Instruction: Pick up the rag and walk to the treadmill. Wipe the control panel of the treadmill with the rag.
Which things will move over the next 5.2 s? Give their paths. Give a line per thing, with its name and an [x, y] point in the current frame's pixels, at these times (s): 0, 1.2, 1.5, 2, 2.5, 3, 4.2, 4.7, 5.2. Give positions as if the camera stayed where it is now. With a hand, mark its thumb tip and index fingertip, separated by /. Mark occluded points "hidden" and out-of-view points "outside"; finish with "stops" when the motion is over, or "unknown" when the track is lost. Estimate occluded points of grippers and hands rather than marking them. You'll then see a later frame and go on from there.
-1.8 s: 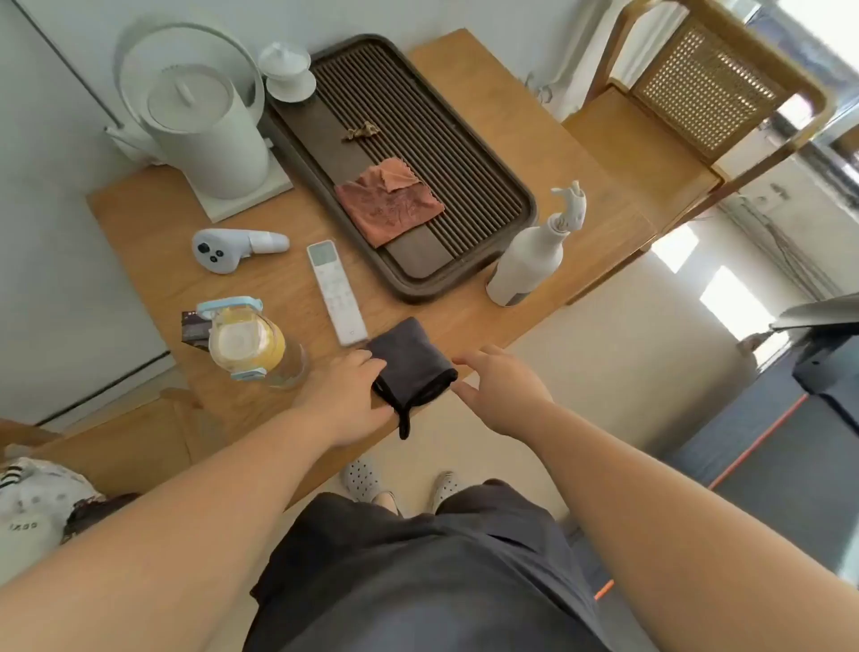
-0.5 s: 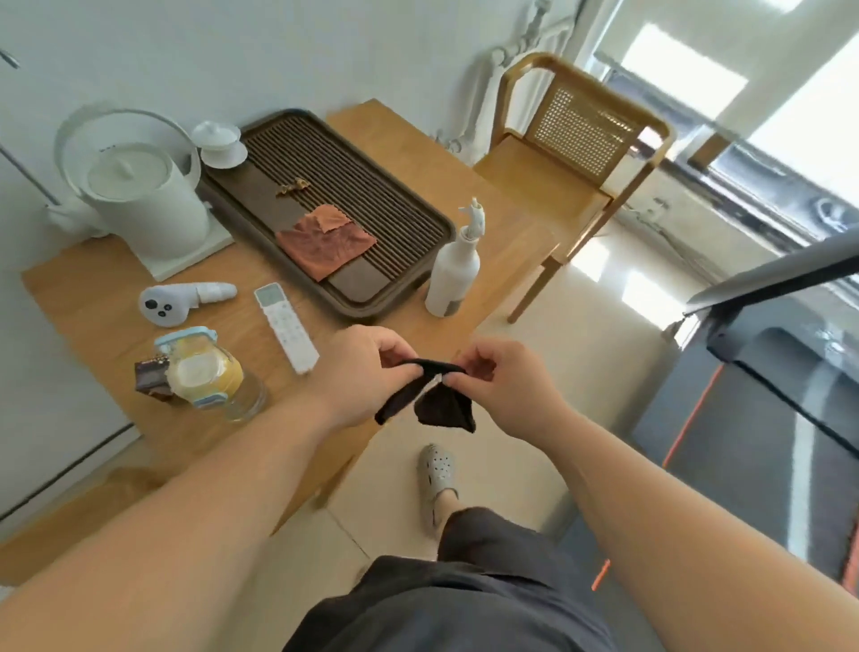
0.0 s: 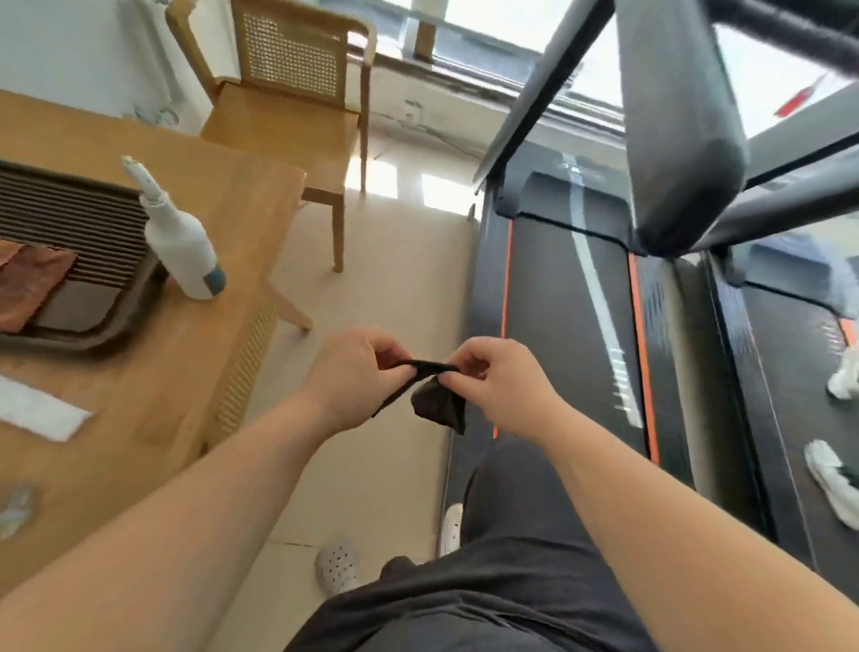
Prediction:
yellow and gray rag: [427, 391] outside outside outside outside outside outside outside outside
left hand: [413, 369]/[407, 372] outside outside outside outside outside outside outside outside
right hand: [443, 380]/[450, 380] outside outside outside outside outside outside outside outside

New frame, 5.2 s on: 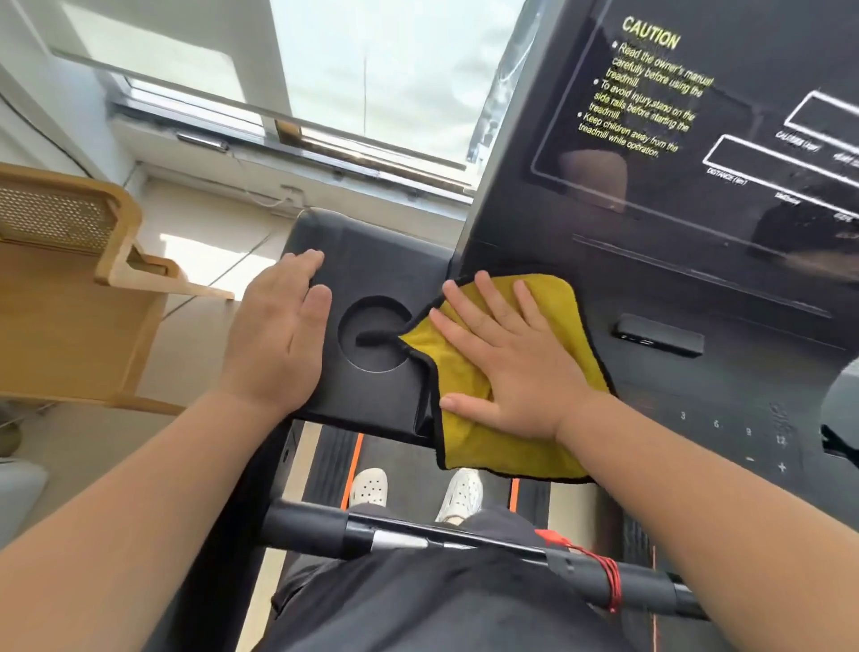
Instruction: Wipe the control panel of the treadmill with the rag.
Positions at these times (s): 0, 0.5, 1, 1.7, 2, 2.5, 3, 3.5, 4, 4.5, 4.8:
yellow and gray rag: [513, 376] [534, 383] [519, 414] [514, 415] [550, 380] [547, 409] [482, 391] [527, 401] [546, 402] [586, 414] [502, 407]
left hand: [319, 287]/[317, 256] [339, 298]/[323, 265] [337, 298]/[324, 266] [354, 309]/[327, 269] [349, 304]/[328, 269] [364, 320]/[345, 278] [364, 319]/[347, 275] [378, 336]/[366, 292] [374, 334]/[366, 290] [387, 340]/[383, 294] [417, 361]/[410, 311]
right hand: [440, 393]/[433, 310] [471, 387]/[472, 303] [466, 449]/[455, 382] [470, 450]/[453, 383] [487, 351]/[519, 283] [484, 425]/[492, 355] [414, 405]/[421, 336] [455, 394]/[506, 332] [482, 386]/[525, 328] [537, 390]/[586, 340] [440, 415]/[449, 349]

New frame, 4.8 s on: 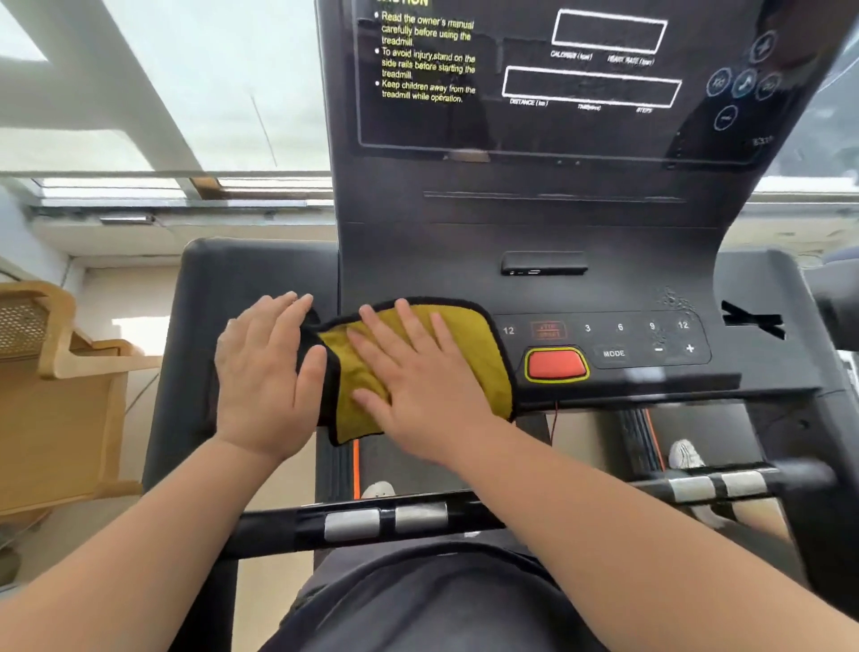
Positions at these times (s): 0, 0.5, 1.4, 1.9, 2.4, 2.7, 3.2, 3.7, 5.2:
yellow and gray rag: [416, 367] [563, 387] [657, 369] [636, 339] [677, 343] [645, 375] [646, 354] [651, 307] [685, 334]
left hand: [312, 344]/[302, 303] [452, 343]/[423, 299] [530, 336]/[495, 299] [529, 336]/[494, 305] [529, 337]/[491, 308] [533, 336]/[490, 310] [567, 335]/[498, 311] stops
right hand: [357, 390]/[354, 329] [533, 424]/[566, 353] [625, 394]/[602, 341] [605, 348]/[575, 302] [645, 320]/[621, 273] [639, 414]/[595, 373] [627, 393]/[581, 344] [619, 314]/[596, 262] [625, 342]/[627, 281]

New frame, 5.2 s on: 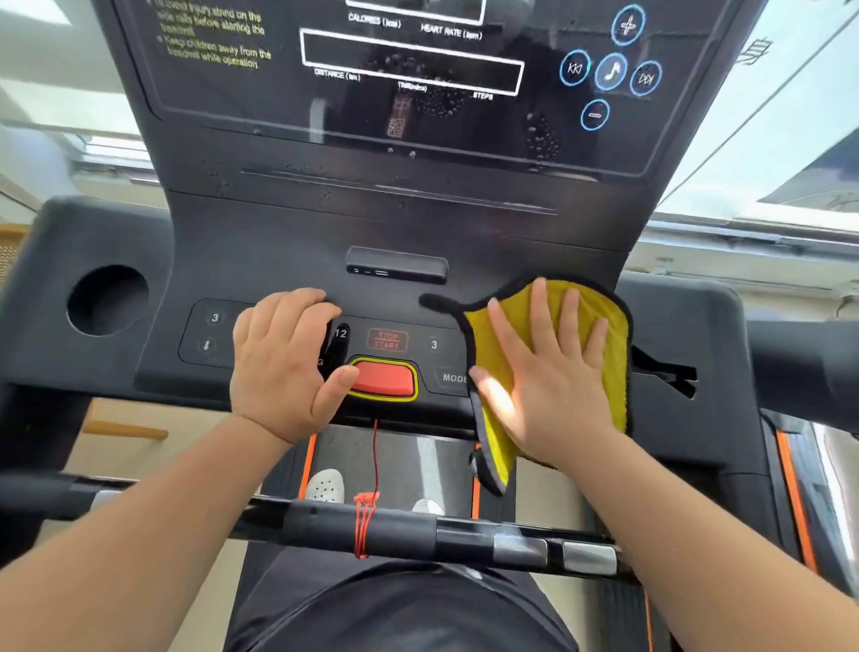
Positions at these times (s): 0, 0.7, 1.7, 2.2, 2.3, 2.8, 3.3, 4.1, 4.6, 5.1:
yellow and gray rag: [548, 370] [471, 319] [511, 366] [330, 356] [294, 348] [326, 338] [261, 268] [307, 108] [265, 118] outside
left hand: [358, 341]/[331, 316] [345, 331]/[333, 311] [251, 310]/[250, 286] [158, 291]/[176, 275] [144, 290]/[173, 273] [108, 256]/[161, 244] [93, 194]/[124, 177] [42, 71]/[96, 46] outside outside
right hand: [477, 367]/[498, 299] [401, 321]/[404, 250] [454, 351]/[473, 300] [243, 375]/[247, 314] [201, 374]/[198, 313] [257, 312]/[279, 253] [180, 261]/[169, 189] [245, 95]/outside [230, 143]/[169, 78] outside

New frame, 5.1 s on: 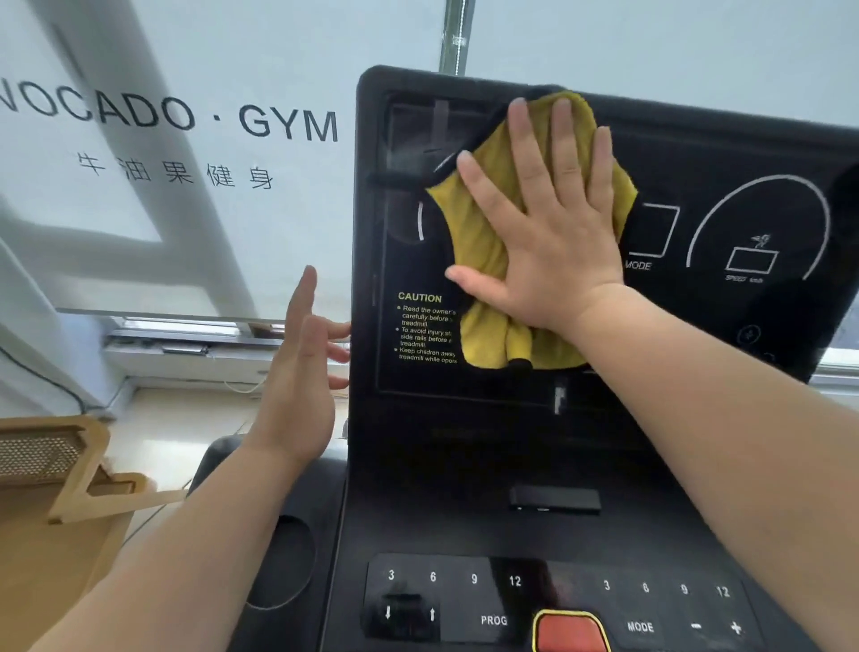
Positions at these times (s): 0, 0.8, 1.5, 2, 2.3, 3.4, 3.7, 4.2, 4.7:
yellow and gray rag: [530, 231] [528, 298] [499, 339] [457, 322] [527, 314] [548, 219] [423, 220] [603, 253] [420, 360]
left hand: [306, 312]/[313, 262] [296, 305]/[357, 298] [289, 297]/[360, 288] [279, 294]/[329, 275] [283, 302]/[339, 279] [321, 319]/[360, 287] [338, 325]/[372, 306] [302, 328]/[359, 296] [284, 377]/[355, 357]
right hand: [451, 262]/[469, 147] [467, 324]/[459, 229] [457, 355]/[415, 307] [404, 344]/[381, 264] [463, 330]/[458, 244] [480, 186]/[549, 100] [361, 211]/[368, 119] [550, 212]/[616, 135] [366, 370]/[363, 294]

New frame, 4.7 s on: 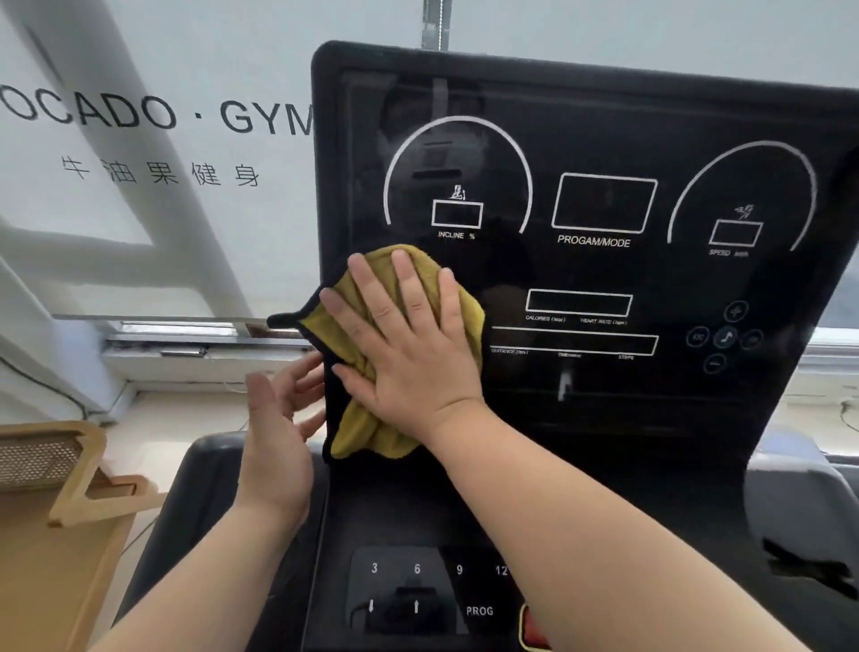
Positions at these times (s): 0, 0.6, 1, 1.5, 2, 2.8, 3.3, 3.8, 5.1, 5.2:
yellow and gray rag: [396, 350] [582, 392] [448, 450] [576, 486] [589, 473] [751, 285] [792, 283] [731, 349] [777, 204] [722, 199]
left hand: [250, 371]/[329, 349] [304, 373]/[333, 339] [311, 404]/[331, 371] [426, 449]/[384, 401] [508, 457]/[454, 403] [607, 376]/[550, 318] [601, 367]/[550, 308] [605, 366]/[550, 311] [548, 345]/[485, 299] [510, 342]/[442, 295]
right hand: [341, 362]/[333, 284] [522, 394]/[551, 328] [397, 468]/[388, 405] [584, 491]/[587, 426] [536, 483]/[534, 413] [641, 313]/[677, 207] [694, 318]/[752, 195] [649, 374]/[660, 289] [651, 208]/[733, 81] [606, 208]/[680, 75]

